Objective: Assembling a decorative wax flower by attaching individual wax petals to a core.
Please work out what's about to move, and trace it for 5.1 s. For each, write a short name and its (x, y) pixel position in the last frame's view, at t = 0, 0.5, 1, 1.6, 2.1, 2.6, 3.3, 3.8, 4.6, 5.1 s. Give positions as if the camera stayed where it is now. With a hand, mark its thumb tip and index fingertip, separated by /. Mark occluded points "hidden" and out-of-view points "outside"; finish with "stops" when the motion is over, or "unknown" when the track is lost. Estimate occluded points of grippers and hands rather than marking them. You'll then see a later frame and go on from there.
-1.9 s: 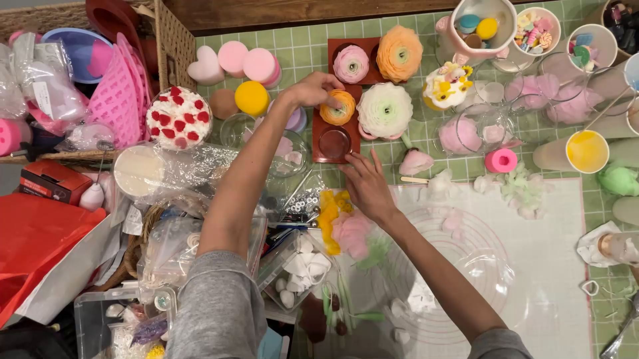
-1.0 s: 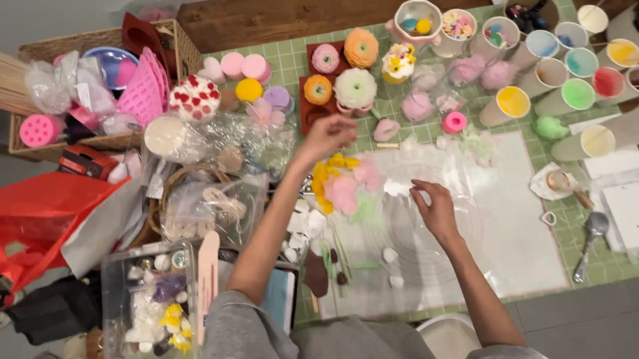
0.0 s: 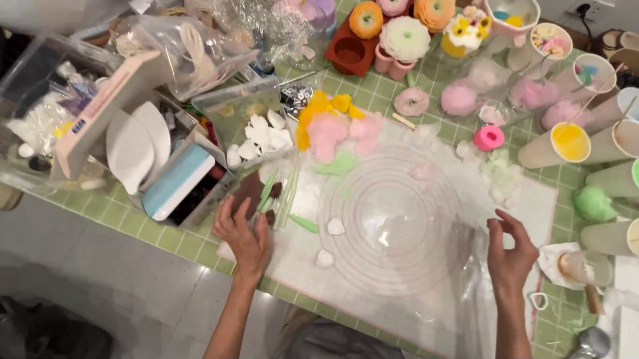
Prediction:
pink wax flower with green stem: (411, 102) (411, 102) (411, 102) (411, 102) (411, 102) (411, 102) (385, 67) (416, 65) (498, 217) (528, 205)
left hand: (264, 215)/(249, 199) (243, 214)/(234, 204) (256, 211)/(242, 204) (246, 202)/(233, 200) (253, 210)/(238, 200) (387, 82)/(394, 47) (395, 79)/(386, 63) (432, 62)/(427, 50) (520, 244)/(534, 208) (526, 227)/(535, 201)
right hand: (495, 222)/(501, 210) (514, 259)/(518, 246) (503, 258)/(502, 248) (493, 262)/(493, 252) (483, 252)/(481, 241) (533, 202)/(512, 191) (541, 210)/(507, 198) (521, 206)/(489, 200) (542, 214)/(496, 193) (565, 224)/(528, 192)

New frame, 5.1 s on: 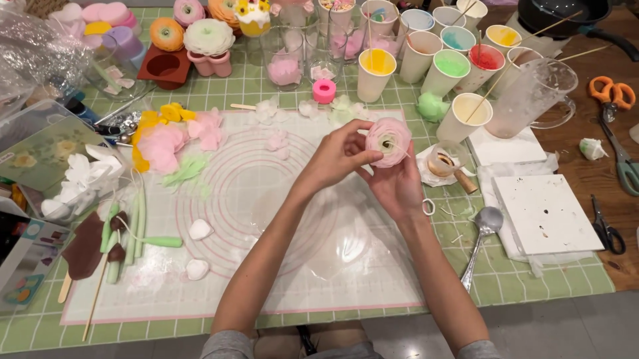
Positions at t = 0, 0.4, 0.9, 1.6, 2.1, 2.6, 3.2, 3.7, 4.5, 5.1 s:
pink wax flower with green stem: (387, 143) (388, 159) (384, 167) (388, 155) (391, 151) (410, 170) (397, 169) (402, 164) (387, 161) (373, 168)
left hand: (379, 156)/(379, 131) (371, 172)/(386, 141) (371, 175)/(391, 147) (385, 177)/(383, 125) (387, 175)/(393, 122) (403, 185)/(419, 150) (394, 179)/(408, 145) (375, 148)/(383, 133) (370, 145)/(371, 143) (367, 139)/(374, 133)
right hand: (412, 142)/(375, 128) (410, 144)/(388, 127) (401, 167)/(394, 131) (394, 161)/(417, 119) (406, 147)/(415, 115) (426, 151)/(412, 125) (417, 146)/(392, 122) (416, 143)/(390, 124) (410, 140)/(372, 133) (392, 144)/(358, 146)

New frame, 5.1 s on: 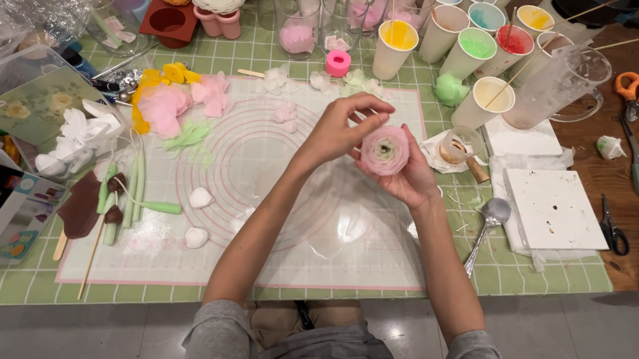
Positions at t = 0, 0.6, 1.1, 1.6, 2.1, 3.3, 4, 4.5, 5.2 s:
pink wax flower with green stem: (384, 151) (377, 143) (396, 148) (395, 149) (398, 151) (401, 157) (410, 158) (389, 156) (386, 157)
left hand: (383, 119)/(390, 114) (369, 128)/(375, 119) (378, 151)/(395, 132) (371, 148)/(394, 137) (376, 163)/(391, 138) (388, 170)/(407, 144) (387, 170)/(408, 147) (386, 147)/(391, 139) (384, 132)/(387, 134)
right hand: (407, 127)/(371, 127) (394, 138)/(366, 132) (417, 131)/(420, 100) (414, 134)/(422, 102) (415, 133)/(413, 113) (423, 139)/(408, 108) (435, 141)/(428, 107) (409, 138)/(397, 108) (400, 134)/(374, 132)

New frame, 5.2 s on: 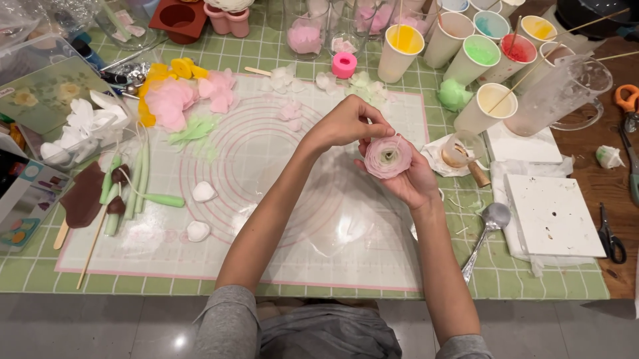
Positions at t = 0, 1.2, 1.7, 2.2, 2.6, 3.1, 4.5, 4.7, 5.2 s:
pink wax flower with green stem: (387, 157) (401, 139) (413, 146) (403, 150) (402, 150) (397, 144) (393, 146) (394, 146) (380, 156)
left hand: (386, 132)/(388, 135) (390, 127)/(399, 120) (404, 142)/(405, 129) (389, 140)/(399, 130) (389, 139)/(400, 130) (384, 123)/(390, 127) (385, 125)/(386, 128) (385, 125)/(386, 130) (393, 139)/(395, 136)
right hand: (401, 135)/(376, 132) (420, 135)/(401, 114) (443, 127)/(413, 112) (425, 129)/(397, 125) (422, 130)/(390, 125) (424, 129)/(388, 124) (416, 131)/(383, 129) (418, 130)/(382, 128) (400, 143)/(371, 139)

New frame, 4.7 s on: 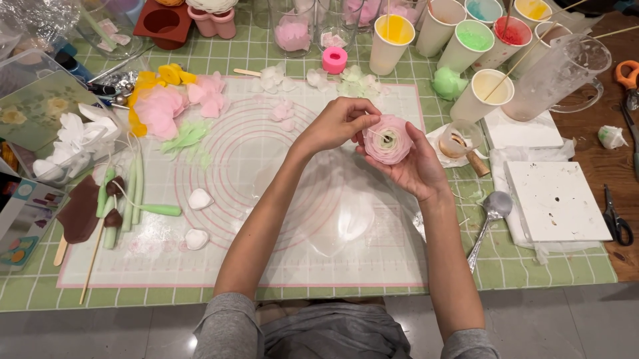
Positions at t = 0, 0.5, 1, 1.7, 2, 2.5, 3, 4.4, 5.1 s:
pink wax flower with green stem: (387, 140) (374, 151) (376, 148) (418, 118) (417, 118) (422, 119) (421, 122) (398, 134) (403, 134)
left hand: (377, 119)/(378, 123) (386, 132)/(387, 129) (395, 125)/(391, 123) (429, 145)/(405, 85) (428, 151)/(403, 82) (408, 124)/(410, 93) (406, 126)/(413, 95) (192, 100)/(195, 97) (157, 107)/(145, 98)
right hand: (411, 122)/(375, 122) (393, 136)/(364, 134) (397, 131)/(368, 127) (449, 124)/(419, 102) (458, 123)/(413, 100) (461, 121)/(422, 95) (459, 120)/(421, 97) (425, 124)/(399, 110) (428, 121)/(399, 111)

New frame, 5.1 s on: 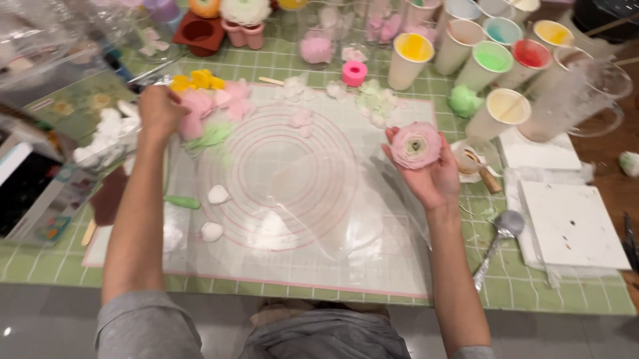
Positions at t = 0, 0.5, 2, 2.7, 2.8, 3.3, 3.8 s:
pink wax flower with green stem: (415, 146) (417, 142) (385, 151) (385, 146) (388, 144) (408, 158) (409, 161)
thin pink wax petal: hidden (171, 89) hidden hidden hidden (455, 105) (429, 139)
left hand: (188, 112)/(178, 104) (174, 85)/(168, 84) (473, 140)/(478, 140) (468, 136)/(477, 134) (472, 129)/(478, 127) (457, 97)/(455, 94) (422, 133)/(422, 131)
right hand: (440, 134)/(412, 123) (443, 130)/(415, 119) (407, 139)/(385, 132) (412, 148)/(398, 144) (415, 147)/(401, 144) (430, 144)/(413, 126) (428, 140)/(408, 131)

